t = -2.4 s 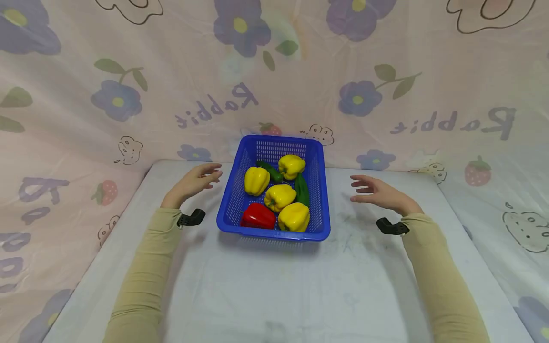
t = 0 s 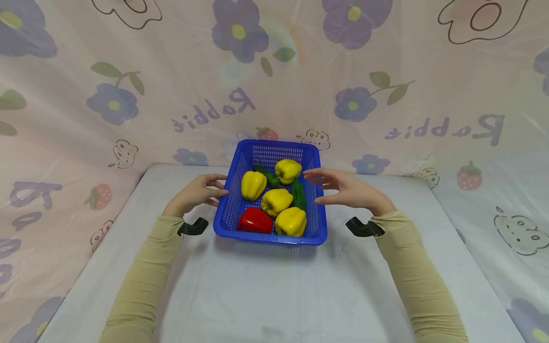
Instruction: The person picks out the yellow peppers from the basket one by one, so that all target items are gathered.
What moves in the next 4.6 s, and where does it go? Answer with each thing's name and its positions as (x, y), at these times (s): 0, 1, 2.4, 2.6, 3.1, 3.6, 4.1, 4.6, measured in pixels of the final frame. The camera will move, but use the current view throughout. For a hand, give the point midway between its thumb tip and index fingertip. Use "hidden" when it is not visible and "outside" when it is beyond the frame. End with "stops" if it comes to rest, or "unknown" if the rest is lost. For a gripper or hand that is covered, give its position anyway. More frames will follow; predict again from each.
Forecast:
right hand: (312, 188) (296, 205) (288, 219) (288, 220) (288, 222) (287, 225) (288, 225) (288, 219)

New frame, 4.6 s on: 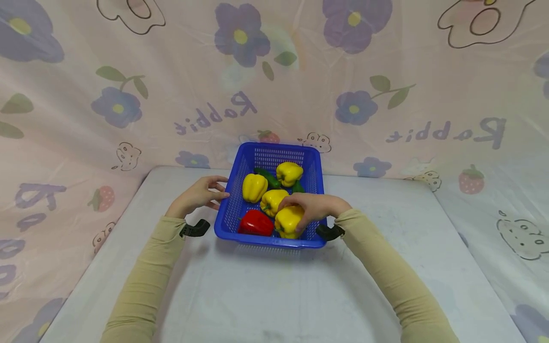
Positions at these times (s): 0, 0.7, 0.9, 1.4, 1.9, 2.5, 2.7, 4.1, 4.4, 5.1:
yellow bell pepper: (289, 222) (293, 208) (295, 204) (302, 192) (312, 181) (324, 170) (328, 169) (329, 182) (328, 185) (327, 187)
left hand: (230, 188) (230, 188) (230, 188) (230, 188) (229, 188) (226, 188) (226, 189) (222, 189) stops
right hand: (289, 222) (295, 205) (298, 201) (307, 187) (320, 174) (334, 163) (339, 161) (340, 176) (339, 179) (340, 182)

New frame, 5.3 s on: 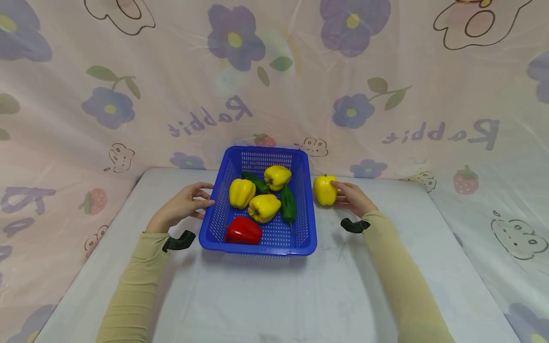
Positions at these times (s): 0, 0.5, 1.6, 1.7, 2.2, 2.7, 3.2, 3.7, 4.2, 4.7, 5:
right hand: (338, 184) (339, 183) (338, 184) (338, 184) (339, 185) (347, 183) (352, 172) (348, 158) (331, 155) (315, 156) (306, 159)

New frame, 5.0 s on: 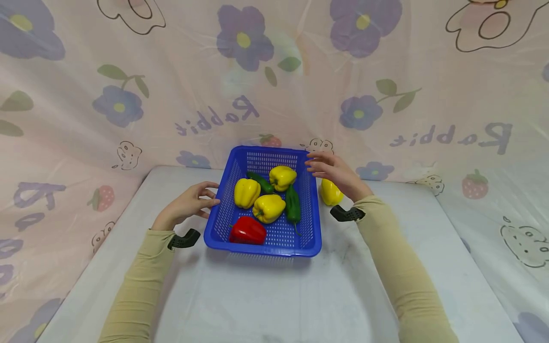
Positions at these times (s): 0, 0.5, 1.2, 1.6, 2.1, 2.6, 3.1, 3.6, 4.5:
right hand: (312, 160) (302, 165) (287, 176) (279, 186) (275, 193) (273, 199) (272, 203) (271, 204) (269, 207)

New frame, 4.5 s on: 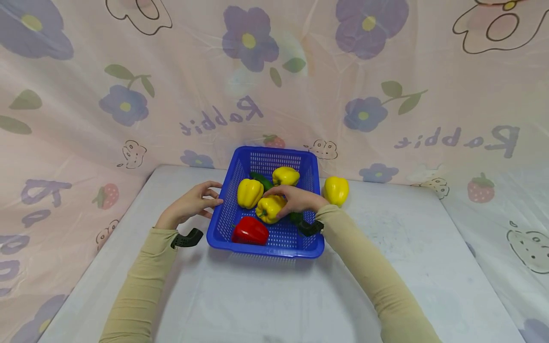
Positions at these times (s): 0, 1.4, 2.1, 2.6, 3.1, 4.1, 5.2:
yellow bell pepper: (271, 209) (271, 211) (271, 212) (271, 213) (272, 214) (280, 198) (297, 185)
right hand: (272, 208) (272, 210) (273, 211) (273, 212) (273, 212) (282, 197) (306, 179)

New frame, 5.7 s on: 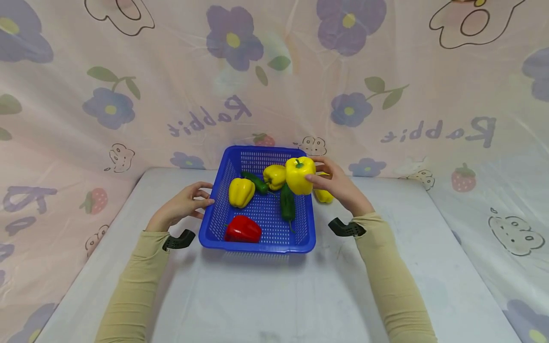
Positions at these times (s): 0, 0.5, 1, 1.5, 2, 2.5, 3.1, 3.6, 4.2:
yellow bell pepper: (300, 175) (317, 172) (331, 171) (344, 177) (353, 184) (357, 188) (356, 193) (355, 195) (352, 196)
right hand: (310, 167) (328, 163) (342, 163) (357, 167) (366, 175) (371, 179) (368, 184) (367, 186) (364, 187)

